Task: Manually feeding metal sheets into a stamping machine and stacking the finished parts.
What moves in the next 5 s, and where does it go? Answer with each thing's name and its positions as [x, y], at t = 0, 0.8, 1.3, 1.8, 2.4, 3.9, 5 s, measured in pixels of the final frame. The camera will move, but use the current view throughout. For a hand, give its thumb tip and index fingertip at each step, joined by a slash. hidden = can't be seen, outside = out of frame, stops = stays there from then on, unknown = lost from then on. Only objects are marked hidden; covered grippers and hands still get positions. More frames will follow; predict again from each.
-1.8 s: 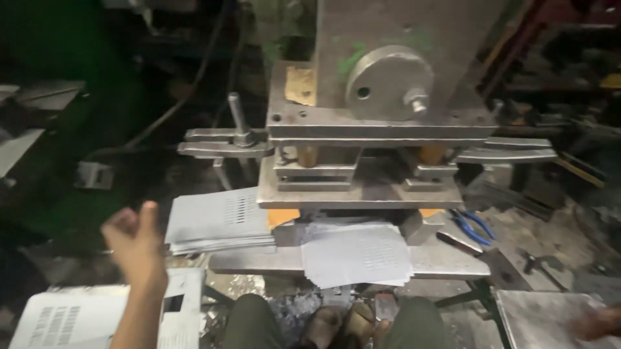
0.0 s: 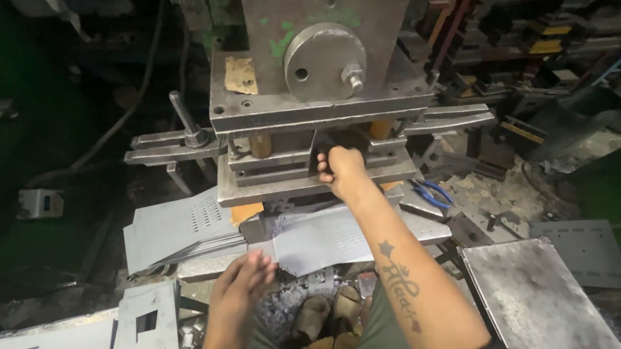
grey slotted metal sheet: [332, 143] [330, 141] [320, 152] [342, 215] [323, 237] stops
grey slotted metal sheet: [180, 229] [180, 229] [180, 229] [180, 229] [176, 228] [325, 143] [326, 146]
right hand: [332, 159]/[325, 152] [329, 160]/[324, 155] [329, 160]/[323, 155] [364, 234]/[358, 229] [342, 257]/[338, 271] [334, 159]/[326, 152] [338, 154]/[331, 150]

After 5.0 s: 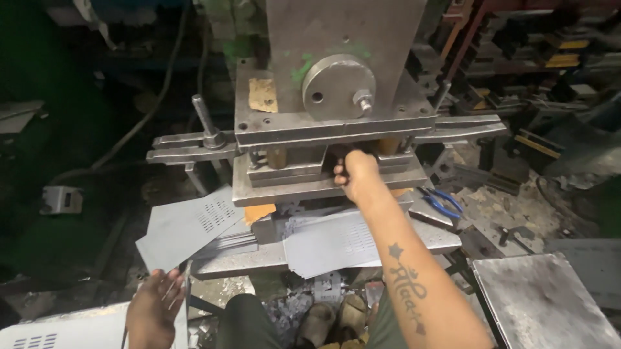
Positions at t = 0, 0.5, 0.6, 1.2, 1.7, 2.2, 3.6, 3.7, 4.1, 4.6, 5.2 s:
grey slotted metal sheet: [339, 153] [339, 236] [334, 244] [334, 244] [334, 244] [334, 244] hidden hidden hidden hidden hidden
grey slotted metal sheet: [192, 229] [153, 258] [196, 245] [344, 151] [344, 152] [340, 157] [334, 248] stops
grey slotted metal sheet: hidden [199, 224] [199, 224] [199, 224] [199, 224] [201, 226] [342, 153] [344, 150] [344, 150] [343, 150] [335, 156]
left hand: [154, 276]/[160, 274] [90, 313]/[106, 310] [133, 293]/[145, 293] [280, 216]/[292, 204] [158, 283]/[155, 271] [149, 255]/[155, 266] [285, 201]/[291, 195] [275, 220]/[283, 211] [182, 251]/[189, 244] [133, 240]/[123, 261] [148, 274]/[154, 274]
right hand: [350, 161]/[344, 157] [366, 255]/[360, 260] [359, 263]/[351, 276] [342, 167]/[333, 166] [349, 169]/[342, 164] [347, 170]/[339, 167] [343, 161]/[338, 158] [342, 160]/[336, 155] [351, 166]/[344, 158] stops

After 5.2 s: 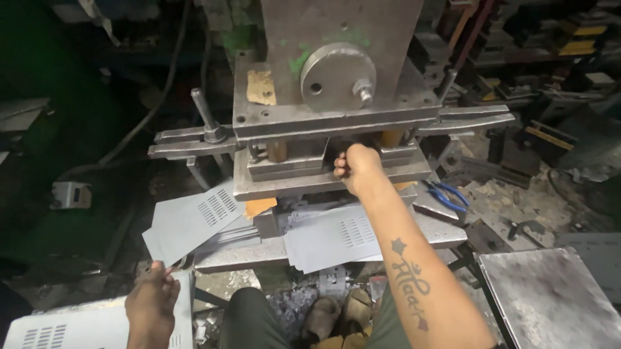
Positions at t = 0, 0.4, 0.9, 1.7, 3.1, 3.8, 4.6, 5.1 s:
grey slotted metal sheet: [339, 147] [341, 190] [337, 236] [337, 236] [337, 236] hidden hidden hidden
grey slotted metal sheet: [194, 225] [190, 236] [186, 223] [348, 138] [342, 160] [337, 236] stops
grey slotted metal sheet: hidden hidden hidden [199, 230] [189, 238] [323, 193] [346, 140] [348, 140]
left hand: [153, 266]/[160, 267] [134, 278]/[150, 285] [113, 267]/[126, 267] [266, 251]/[282, 250] [134, 294]/[139, 292] [253, 226]/[263, 222] [236, 259]/[243, 254] [148, 233]/[133, 253]
right hand: [352, 157]/[345, 150] [367, 210]/[364, 213] [337, 275]/[329, 276] [348, 156]/[339, 152] [359, 162]/[352, 164] [348, 235]/[339, 225] [345, 156]/[337, 155] [347, 158]/[339, 155]

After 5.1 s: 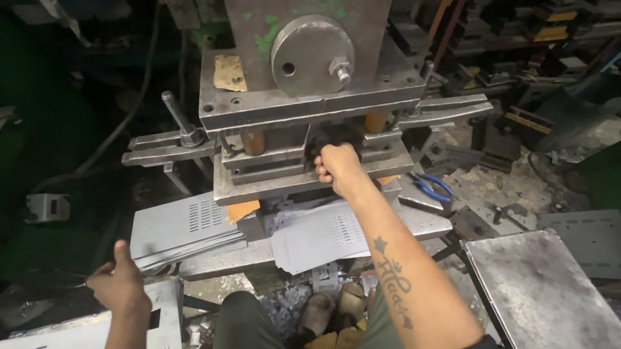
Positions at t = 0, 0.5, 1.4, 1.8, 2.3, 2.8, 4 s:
grey slotted metal sheet: [325, 140] [319, 143] [322, 242] [322, 242] [322, 242] [322, 242] hidden
grey slotted metal sheet: [183, 224] [166, 231] [265, 224] [319, 160] [324, 139] [325, 139] [320, 236]
grey slotted metal sheet: hidden hidden [177, 229] [177, 229] [177, 229] [177, 229] [163, 240]
left hand: [125, 245]/[110, 267] [132, 272]/[130, 268] [199, 262]/[210, 259] [255, 189]/[267, 187] [151, 284]/[175, 286] [122, 253]/[132, 268] [115, 306]/[127, 305]
right hand: [327, 156]/[319, 154] [327, 155]/[317, 152] [329, 259]/[322, 255] [330, 154]/[325, 157] [334, 153]/[325, 147] [329, 151]/[325, 151] [349, 256]/[341, 270]

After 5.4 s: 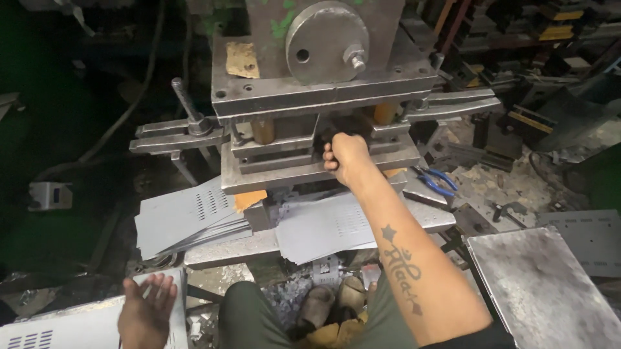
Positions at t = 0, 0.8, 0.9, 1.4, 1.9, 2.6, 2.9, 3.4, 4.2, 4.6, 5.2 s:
grey slotted metal sheet: [332, 129] [327, 137] [325, 134] [331, 230] [331, 230] [331, 230] [331, 230] [331, 230] hidden hidden hidden
grey slotted metal sheet: [188, 214] [162, 247] [153, 249] [245, 208] [338, 135] [334, 131] [333, 130] [330, 136] [339, 219] [324, 233] [324, 233]
grey slotted metal sheet: hidden [178, 218] [178, 218] [178, 218] [178, 218] [178, 218] [195, 218] [189, 218] [201, 220] [327, 174] [329, 135]
left hand: [126, 284]/[153, 279] [109, 312]/[117, 302] [104, 314]/[112, 308] [180, 257]/[188, 254] [267, 176]/[281, 172] [113, 226]/[110, 231] [151, 236]/[150, 255] [134, 259]/[142, 259] [139, 271]/[148, 268] [263, 192]/[271, 192] [184, 231]/[192, 231]
right hand: [338, 148]/[331, 141] [336, 143]/[330, 139] [335, 140]/[330, 139] [352, 247]/[345, 258] [333, 146]/[327, 147] [331, 140]/[327, 141] [334, 145]/[327, 142] [335, 146]/[330, 141] [360, 240]/[356, 238] [343, 194]/[335, 188] [342, 146]/[332, 139]

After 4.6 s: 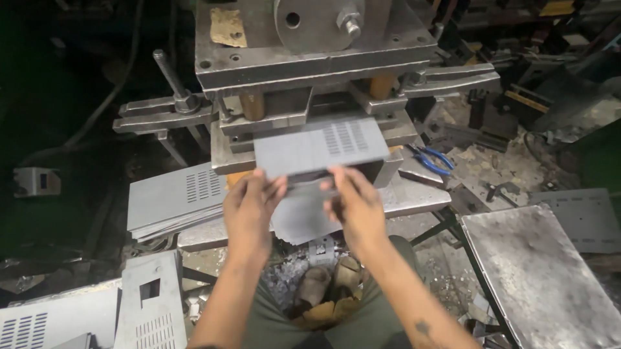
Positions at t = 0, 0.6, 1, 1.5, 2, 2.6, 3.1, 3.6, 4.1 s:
grey slotted metal sheet: [320, 147] [323, 111] [328, 107] [327, 108] [325, 105] [326, 198] [311, 217] stops
grey slotted metal sheet: [178, 196] [178, 196] [178, 196] [183, 195] [181, 197] [122, 189] [326, 152] [324, 146] [325, 110]
left hand: [256, 171]/[265, 171] [177, 210]/[185, 211] [119, 207]/[109, 217] [139, 226]/[128, 231] [157, 233]/[133, 241] [68, 248]/[77, 249] [266, 183]/[273, 182] [270, 183]/[272, 183] [263, 135]/[270, 133]
right hand: [338, 173]/[331, 168] [338, 125]/[328, 117] [332, 124]/[325, 119] [333, 126]/[327, 121] [336, 123]/[328, 117] [348, 212]/[342, 219] [336, 168]/[329, 176] [342, 170]/[339, 177] [341, 111]/[335, 115]

